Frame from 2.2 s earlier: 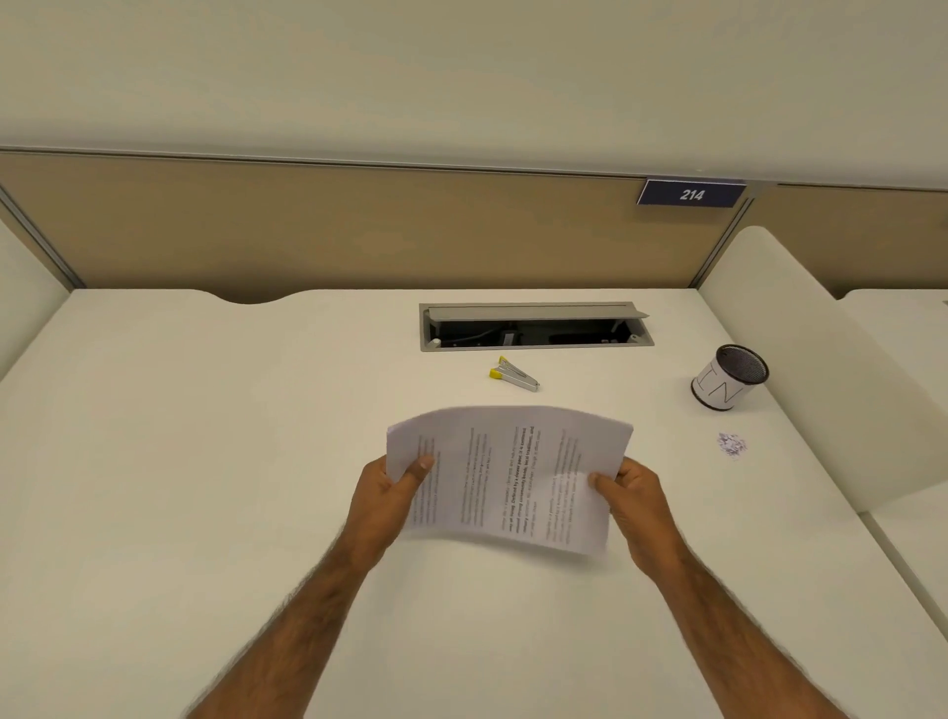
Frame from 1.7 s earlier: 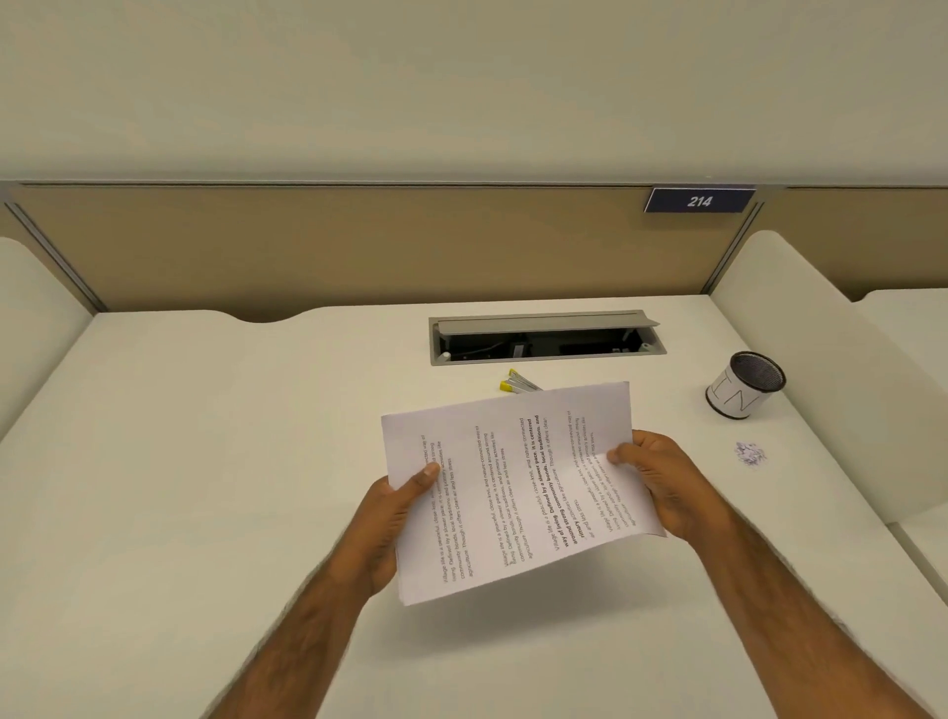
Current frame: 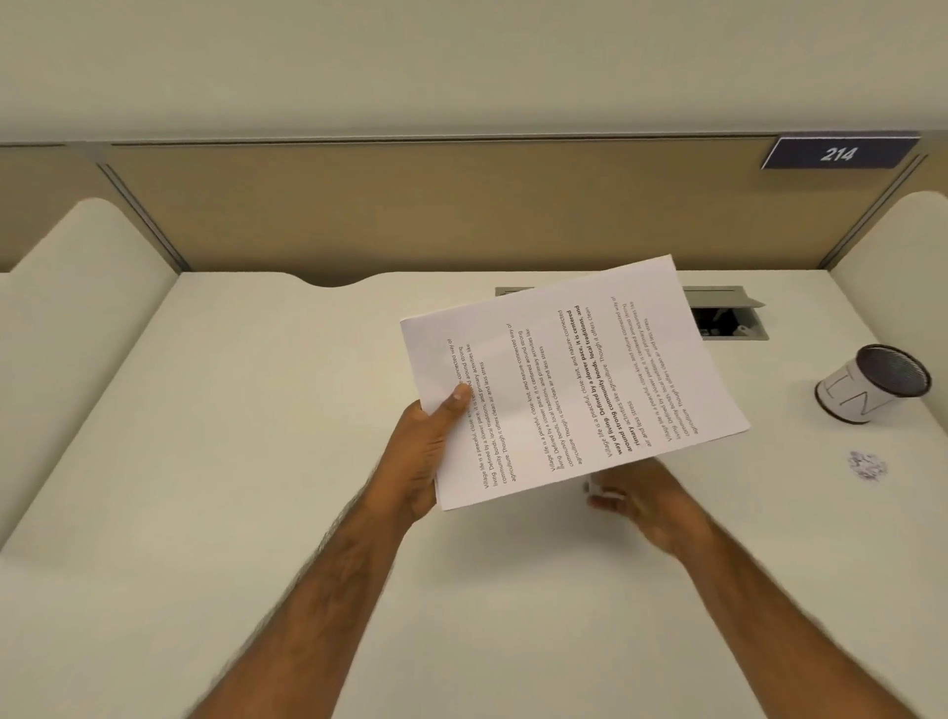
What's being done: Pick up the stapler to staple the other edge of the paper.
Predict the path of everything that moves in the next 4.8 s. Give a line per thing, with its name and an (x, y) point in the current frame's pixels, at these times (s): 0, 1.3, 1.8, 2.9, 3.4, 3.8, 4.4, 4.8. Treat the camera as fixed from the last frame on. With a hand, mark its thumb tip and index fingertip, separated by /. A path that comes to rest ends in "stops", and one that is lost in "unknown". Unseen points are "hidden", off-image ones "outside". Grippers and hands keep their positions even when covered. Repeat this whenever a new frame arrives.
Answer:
printed white paper sheets: (566, 383) (548, 356) (569, 346) (578, 355) (563, 352) (564, 356) (600, 372) (601, 368)
small grey and yellow stapler: (591, 488) (630, 541) (499, 595) (508, 596) (513, 601) (515, 590) (514, 593) (520, 585)
left hand: (467, 392)/(477, 382) (447, 378)/(456, 362) (460, 368)/(472, 356) (468, 372)/(479, 359) (454, 370)/(467, 360) (461, 370)/(474, 360) (480, 382)/(495, 374) (479, 384)/(495, 374)
right hand: (596, 474)/(590, 458) (629, 457)/(585, 494) (509, 508)/(464, 545) (499, 509)/(467, 541) (500, 511)/(466, 546) (508, 504)/(473, 535) (487, 510)/(467, 525) (491, 506)/(471, 521)

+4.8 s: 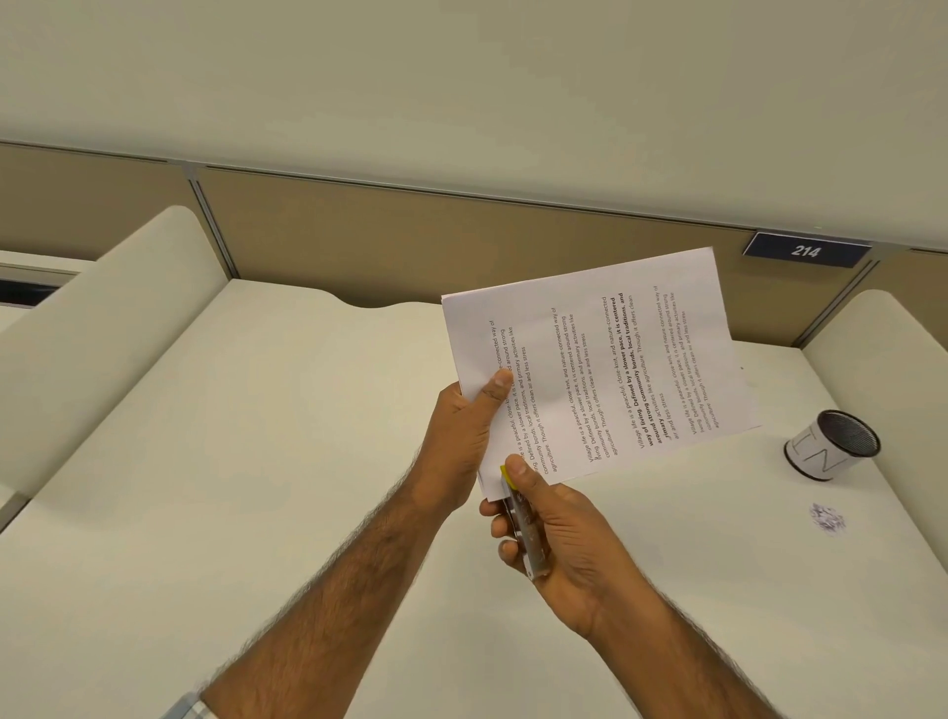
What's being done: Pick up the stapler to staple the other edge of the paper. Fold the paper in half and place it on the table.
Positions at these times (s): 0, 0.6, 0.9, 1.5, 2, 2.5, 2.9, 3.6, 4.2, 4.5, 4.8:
printed white paper sheets: (600, 371) (593, 370) (587, 360) (511, 358) (504, 355) (511, 348) (563, 355) (535, 463) (550, 436) (552, 422) (551, 433)
small grey and yellow stapler: (524, 523) (522, 526) (548, 532) (620, 427) (608, 416) (619, 422) stops
left hand: (505, 373)/(517, 368) (506, 373)/(516, 367) (498, 364)/(506, 358) (449, 364)/(456, 354) (443, 362)/(450, 351) (455, 352)/(461, 343) (492, 361)/(499, 353) (461, 348)/(477, 360) (474, 343)/(491, 352) stops
right hand: (507, 461)/(486, 481) (517, 469)/(495, 499) (532, 509)/(516, 501) (607, 435)/(621, 435) (601, 423)/(609, 414) (638, 394)/(633, 384) (525, 441)/(528, 425) (639, 321)/(627, 319) (670, 322)/(662, 320) (686, 310)/(679, 316) (687, 304)/(684, 310)

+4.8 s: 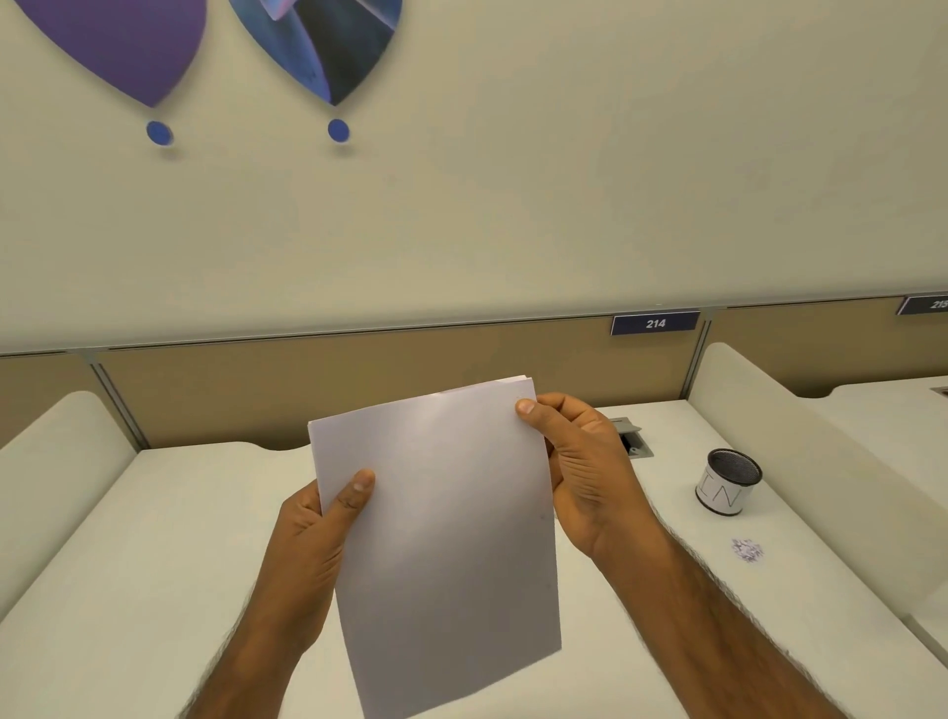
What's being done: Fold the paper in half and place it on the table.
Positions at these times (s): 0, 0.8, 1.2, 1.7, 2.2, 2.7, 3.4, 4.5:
printed white paper sheets: (440, 541) (419, 498) (456, 528) (481, 544) (479, 596) (453, 592) (363, 532) (380, 489)
left hand: (364, 475)/(385, 476) (371, 460)/(400, 468) (395, 470)/(391, 438) (433, 522)/(445, 508) (429, 550)/(446, 544) (404, 567)/(415, 563) (290, 548)/(311, 542) (319, 490)/(321, 481)
right hand: (519, 406)/(519, 411) (410, 581)/(451, 462) (495, 516)/(481, 500) (515, 539)/(507, 517) (519, 568)/(507, 543) (498, 600)/(485, 585) (398, 550)/(399, 558) (417, 495)/(409, 494)

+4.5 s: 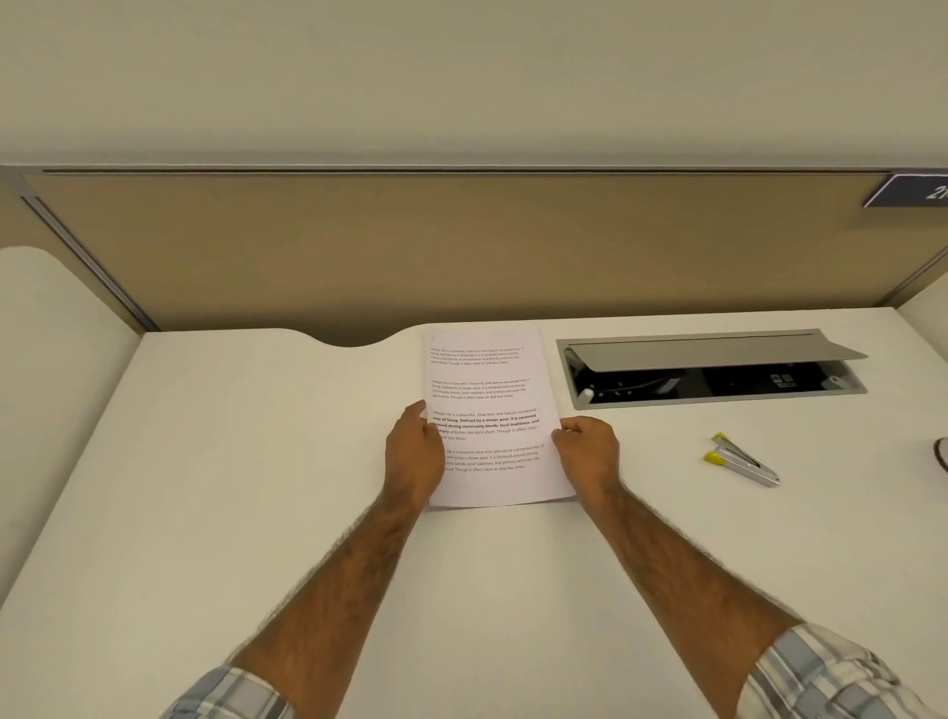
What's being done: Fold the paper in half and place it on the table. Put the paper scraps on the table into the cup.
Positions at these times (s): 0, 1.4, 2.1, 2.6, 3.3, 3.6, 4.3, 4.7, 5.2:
left hand: (427, 425)/(422, 406) (580, 629)/(518, 502) outside/(882, 559) outside outside outside outside stops
right hand: (563, 436)/(550, 434) (702, 625)/(768, 541) outside outside outside outside outside outside outside

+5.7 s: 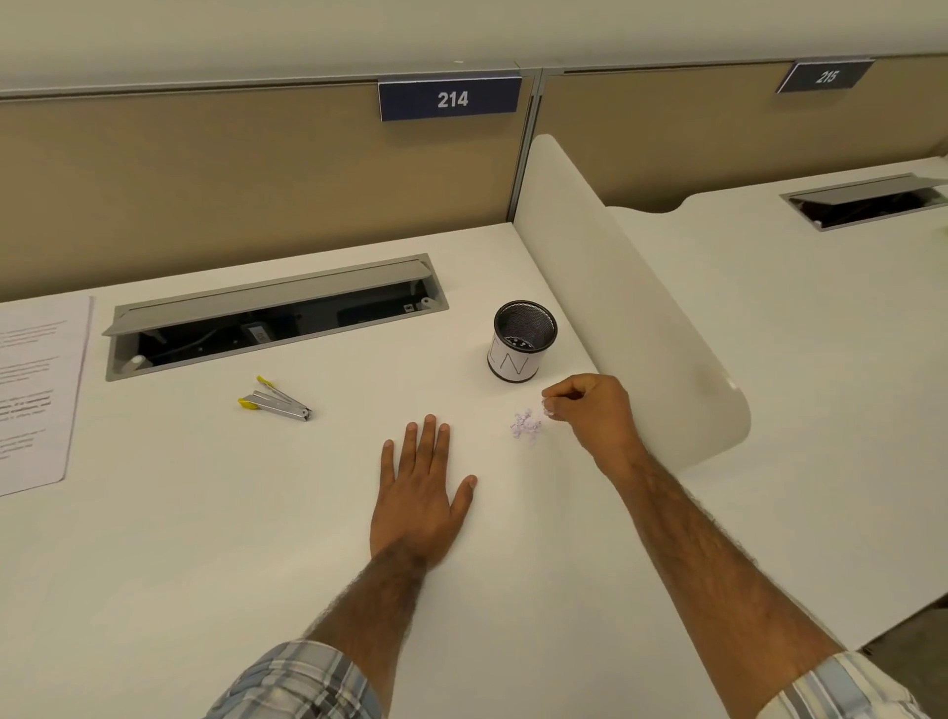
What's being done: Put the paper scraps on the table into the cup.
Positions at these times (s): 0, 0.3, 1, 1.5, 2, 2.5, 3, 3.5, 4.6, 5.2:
small paper scraps: (548, 405) (545, 338) (522, 322) (526, 423) stops
right hand: (551, 406)/(545, 399) (548, 336)/(547, 327) (541, 313)/(525, 308) (539, 311)/(527, 312) (553, 296)/(532, 289) (559, 317)/(535, 303) (547, 311)/(534, 302) (539, 304)/(536, 303) (511, 479)/(571, 457) (523, 431)/(556, 390)

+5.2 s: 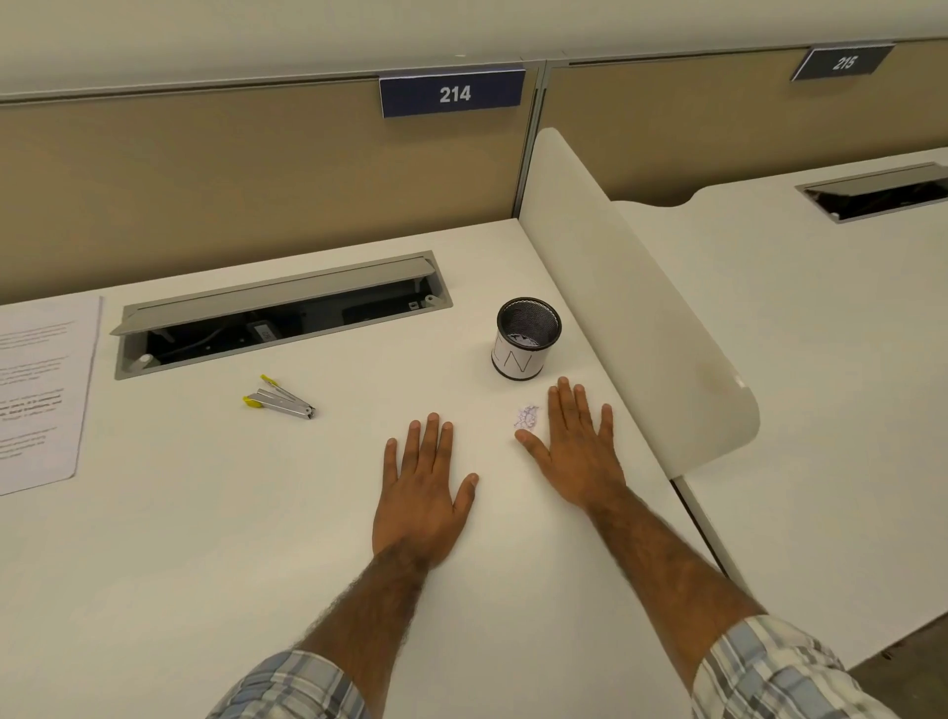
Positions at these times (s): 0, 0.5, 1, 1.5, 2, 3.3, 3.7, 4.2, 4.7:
small paper scraps: (527, 418) (527, 418) (520, 421) (522, 431) hidden (532, 313) (533, 310) (521, 338) (521, 338)
right hand: (525, 430)/(560, 389) (513, 438)/(526, 390) (537, 421)/(520, 409) (551, 424)/(533, 403) (542, 449)/(528, 450) (541, 310)/(532, 315) (558, 306)/(532, 308) (546, 302)/(534, 310) (548, 308)/(538, 314)

